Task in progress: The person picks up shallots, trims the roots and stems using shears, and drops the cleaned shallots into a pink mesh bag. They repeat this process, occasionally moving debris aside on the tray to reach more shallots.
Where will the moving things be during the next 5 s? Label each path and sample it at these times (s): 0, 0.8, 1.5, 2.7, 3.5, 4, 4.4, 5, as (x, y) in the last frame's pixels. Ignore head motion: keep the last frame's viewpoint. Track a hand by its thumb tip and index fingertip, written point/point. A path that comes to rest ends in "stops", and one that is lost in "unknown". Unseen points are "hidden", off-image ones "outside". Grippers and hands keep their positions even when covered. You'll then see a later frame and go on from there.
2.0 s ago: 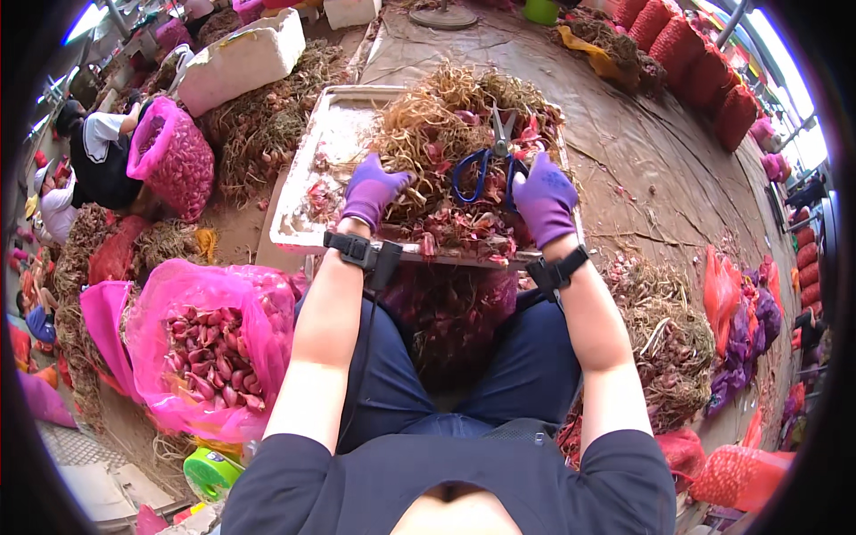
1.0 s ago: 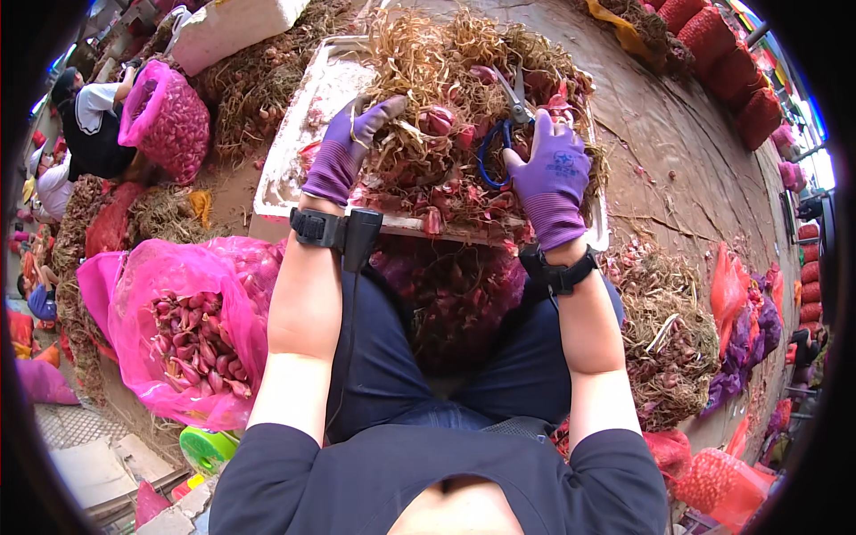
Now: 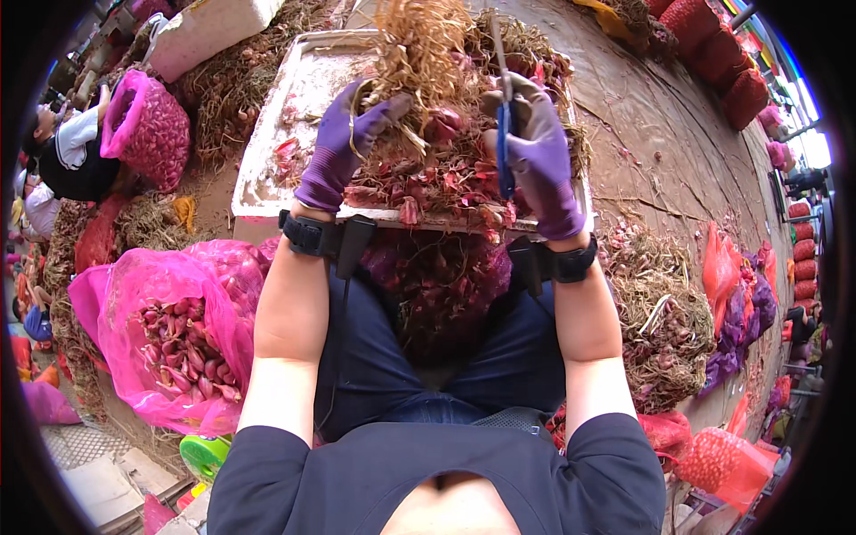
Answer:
blue-handled shears: (506, 114) (488, 126) (469, 126) (387, 177) (405, 161) (458, 119) (477, 110) (473, 108)
bunch of shallots with dried stems: (421, 60) (441, 77) (436, 82) (360, 88) (383, 80) (426, 81) stops
left hand: (393, 98)/(385, 83) (428, 107)/(408, 81) (426, 97)/(408, 79) (303, 87)/(317, 68) (343, 108)/(308, 35) (420, 113)/(423, 90) (415, 116)/(424, 99) (401, 124)/(416, 106)
right hand: (485, 131)/(498, 84) (455, 131)/(450, 127) (437, 136)/(446, 120) (409, 160)/(363, 203) (414, 139)/(371, 185) (429, 138)/(444, 111) (457, 125)/(457, 102) (458, 122)/(454, 104)

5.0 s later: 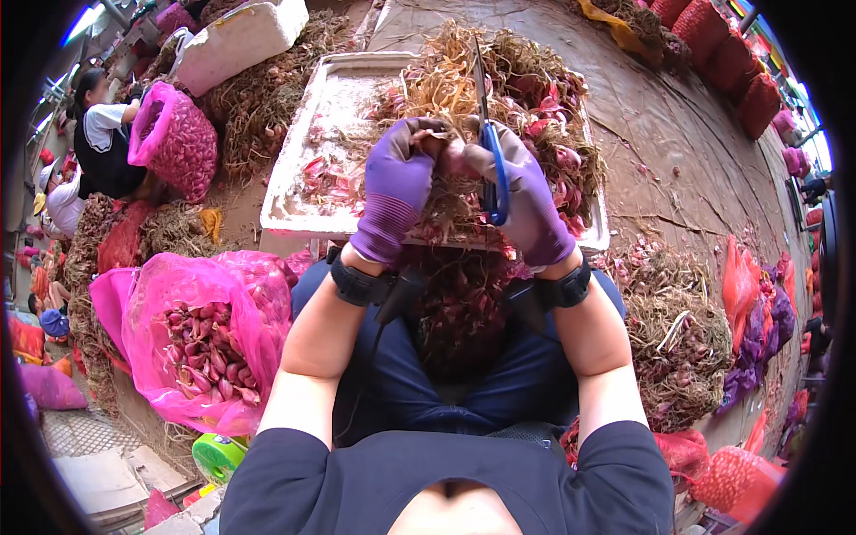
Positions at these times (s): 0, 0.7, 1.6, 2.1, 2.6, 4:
blue-handled shears: (488, 130) (498, 130) hidden hidden hidden (463, 135)
left hand: (421, 145)/(435, 128) (435, 135)/(445, 124) (457, 155)/(464, 130) unknown

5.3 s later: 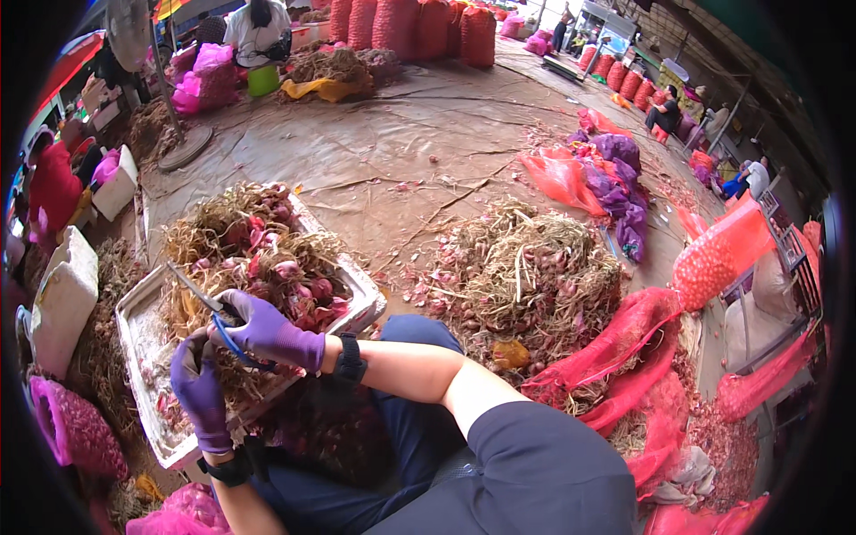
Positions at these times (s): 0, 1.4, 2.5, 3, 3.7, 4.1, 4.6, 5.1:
blue-handled shears: (218, 316) (245, 256) (228, 306) (230, 312) (233, 325) (234, 321) (233, 319) (232, 333)
bunch of shallots with dried stems: (203, 321) (158, 348) (167, 368) stops
small red shallot cluster: hidden (238, 286) (225, 322) (230, 329) (234, 339) (235, 336) (235, 334) (236, 346)
left hand: (206, 344)/(205, 335) (177, 353)/(169, 337) (218, 336)/(216, 320) (226, 342)/(221, 336) (227, 341)/(224, 334) (231, 346)/(225, 336) (233, 346)/(229, 336) (228, 345)/(225, 343)
right hand: (213, 333)/(214, 312) (243, 286)/(230, 264) (231, 336)/(217, 299) (238, 344)/(220, 309) (239, 352)/(222, 318) (239, 349)/(225, 317) (236, 348)/(225, 319) (240, 356)/(222, 325)

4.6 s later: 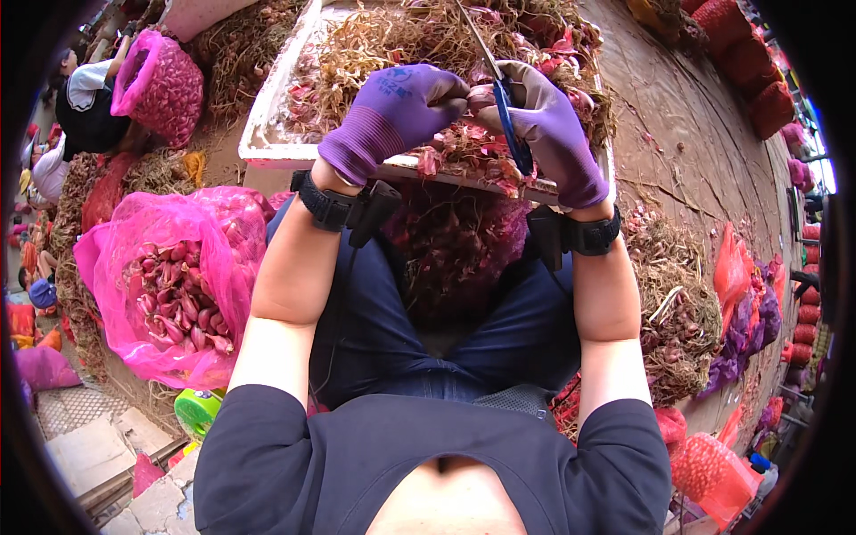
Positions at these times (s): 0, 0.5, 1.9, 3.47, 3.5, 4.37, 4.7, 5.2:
blue-handled shears: (499, 84) (484, 94) (551, 68) (555, 68) (554, 68) (567, 66) (524, 76) (560, 67)
small red shallot cluster: (480, 98) (470, 107) (502, 87) (501, 93) (498, 93) (471, 85) (477, 89) (473, 80)
left hand: (462, 105)/(463, 93) (460, 99)/(456, 94) (490, 105)/(490, 67) (481, 78)/(497, 68) (481, 79)/(496, 69) (489, 102)/(488, 59) (491, 102)/(511, 90) (459, 59)/(483, 64)
right hand: (479, 109)/(482, 76) (473, 120)/(475, 78) (522, 84)/(528, 58) (530, 78)/(531, 54) (527, 80)/(527, 54) (537, 73)/(552, 49) (495, 96)/(499, 62) (540, 68)/(538, 55)

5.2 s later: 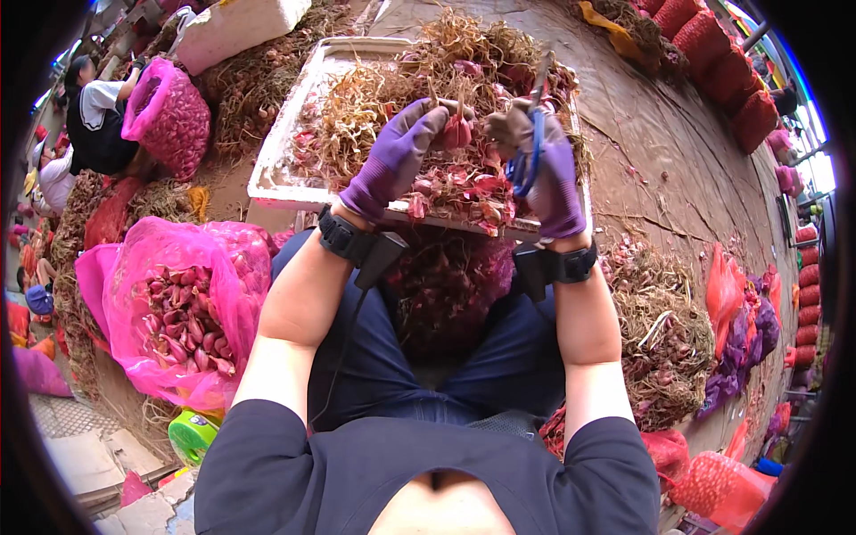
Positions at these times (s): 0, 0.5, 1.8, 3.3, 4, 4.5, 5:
blue-handled shears: (532, 114) (493, 125) (505, 120) (505, 123) (494, 133) stops
left hand: (443, 112)/(465, 116) (449, 125)/(452, 113) (460, 139)/(467, 132) (437, 114)/(447, 116) (446, 119)/(459, 119) (452, 143)/(462, 109) (457, 125)/(463, 111)
right hand: (513, 116)/(513, 104) (464, 133)/(480, 113) (478, 137)/(485, 107) (490, 124)/(482, 118) (484, 135)/(465, 135) (496, 126)/(467, 131) (486, 130)/(466, 133)

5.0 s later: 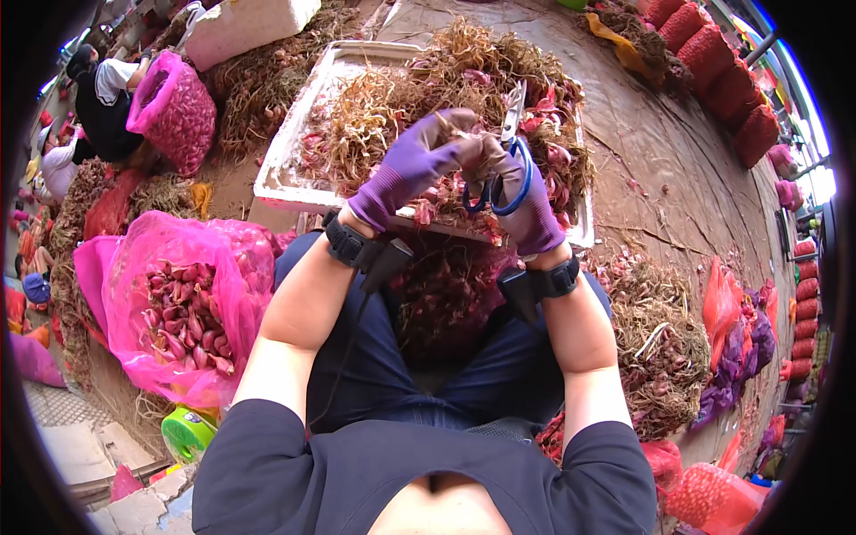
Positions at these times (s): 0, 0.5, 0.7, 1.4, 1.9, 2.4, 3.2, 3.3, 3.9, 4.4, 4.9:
blue-handled shears: (508, 140) (533, 122) (507, 125) (480, 144) (477, 141) (490, 145) (491, 147) (490, 148) (526, 131) (481, 140) (476, 146)
small red shallot cluster: (471, 147) (447, 125) (401, 108) (422, 119) (409, 113) (428, 118) (459, 147) (458, 148) (465, 142) (416, 111) (430, 117)
left hand: (466, 133)/(472, 119) (423, 107)/(444, 111) (380, 99)/(396, 101) (406, 100)/(422, 119) (397, 101)/(412, 117) (412, 105)/(430, 122) (439, 131)/(463, 145) (436, 133)/(460, 145) (445, 124)/(466, 145) (393, 98)/(406, 113) (410, 102)/(429, 121)
right hand: (495, 139)/(474, 141) (493, 137)/(511, 113) (467, 160)/(508, 116) (459, 172)/(489, 144) (454, 175)/(488, 135) (465, 166)/(492, 148) (478, 160)/(489, 128) (475, 157)/(489, 127) (497, 140)/(504, 123) (454, 175)/(487, 132) (456, 172)/(479, 149)

